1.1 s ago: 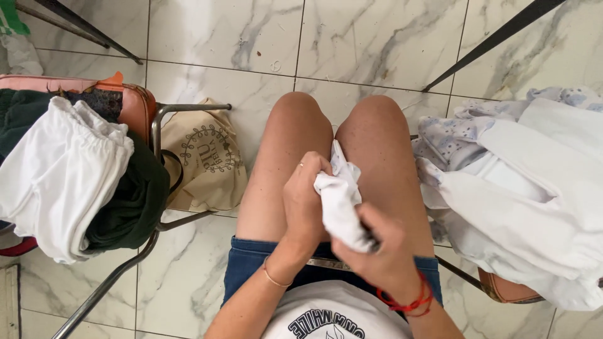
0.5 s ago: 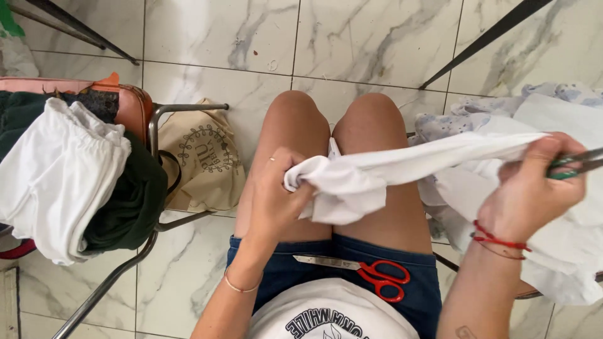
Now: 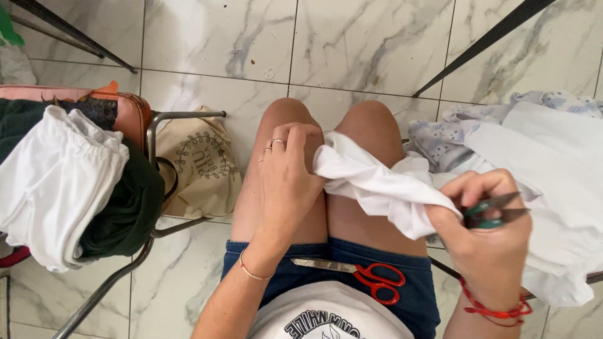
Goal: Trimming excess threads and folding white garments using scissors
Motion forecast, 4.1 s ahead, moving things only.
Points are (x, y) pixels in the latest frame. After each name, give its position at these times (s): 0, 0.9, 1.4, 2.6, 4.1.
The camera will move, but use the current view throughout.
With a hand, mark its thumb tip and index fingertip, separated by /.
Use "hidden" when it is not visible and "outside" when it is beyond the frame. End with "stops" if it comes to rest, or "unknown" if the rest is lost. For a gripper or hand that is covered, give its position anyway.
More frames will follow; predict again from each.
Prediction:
white baby pants with blue-patterned feet: (382, 186) (364, 191) (379, 199) (362, 191) (343, 189)
green-handled thread snips: (492, 213) (407, 189) (407, 187) (402, 212) (408, 222)
left hand: (320, 159)/(323, 142) (341, 189)/(333, 160) (372, 216)/(372, 189) (336, 177)/(337, 164) (324, 185)/(351, 174)
right hand: (426, 202)/(463, 202) (367, 205)/(371, 168) (376, 190)/(381, 166) (356, 212)/(379, 190) (354, 210)/(364, 203)

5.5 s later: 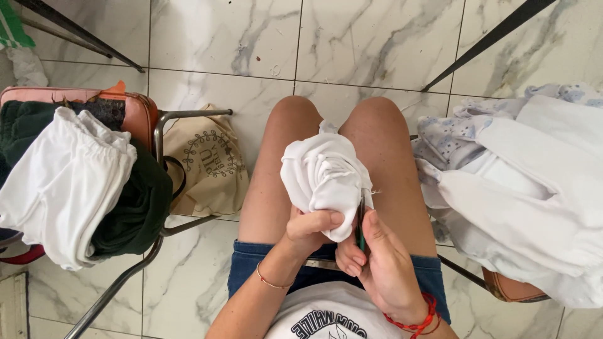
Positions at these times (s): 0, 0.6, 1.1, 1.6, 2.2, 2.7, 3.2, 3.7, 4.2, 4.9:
white baby pants with blue-patterned feet: (327, 181) (334, 181) (345, 190) (352, 186) (358, 209) (355, 208) (361, 228) (372, 196) (381, 180) (439, 193)
green-handled thread snips: (362, 224) (401, 208) (440, 197) (422, 212) (402, 229) (421, 228) (397, 181) (451, 224) (538, 251) (485, 249)
left hand: (338, 216)/(345, 190) (340, 214)/(348, 184) (343, 220)/(360, 188) (348, 215)/(375, 194) (349, 190)/(350, 188) (343, 184)/(336, 171) (360, 255)/(366, 246) (387, 212)/(374, 217) (358, 176)/(344, 153) (418, 184)/(430, 179)
right hand: (372, 212)/(358, 245) (402, 214)/(387, 202) (404, 183)/(424, 175) (331, 234)/(380, 220) (362, 224)/(399, 231) (369, 221)/(406, 227) (368, 203)/(387, 200) (396, 213)/(443, 234) (471, 219)/(510, 261) (459, 200)/(482, 250)

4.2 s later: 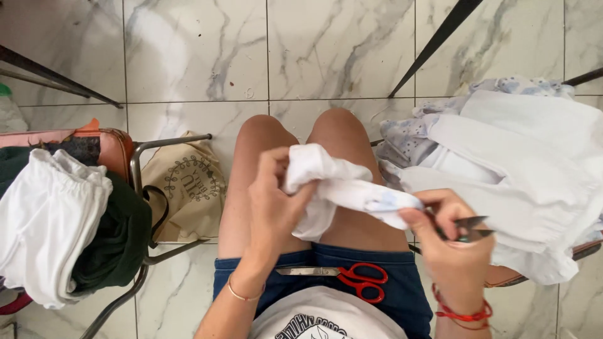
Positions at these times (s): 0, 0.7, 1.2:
white baby pants with blue-patterned feet: (330, 184) (371, 188) (371, 229)
green-handled thread snips: (466, 230) (412, 232) (523, 223)
left hand: (311, 183)/(296, 164) (355, 183)/(362, 177) (359, 274)/(341, 250)
right hand: (411, 210)/(446, 242) (389, 192)/(409, 234) (465, 216)/(509, 233)

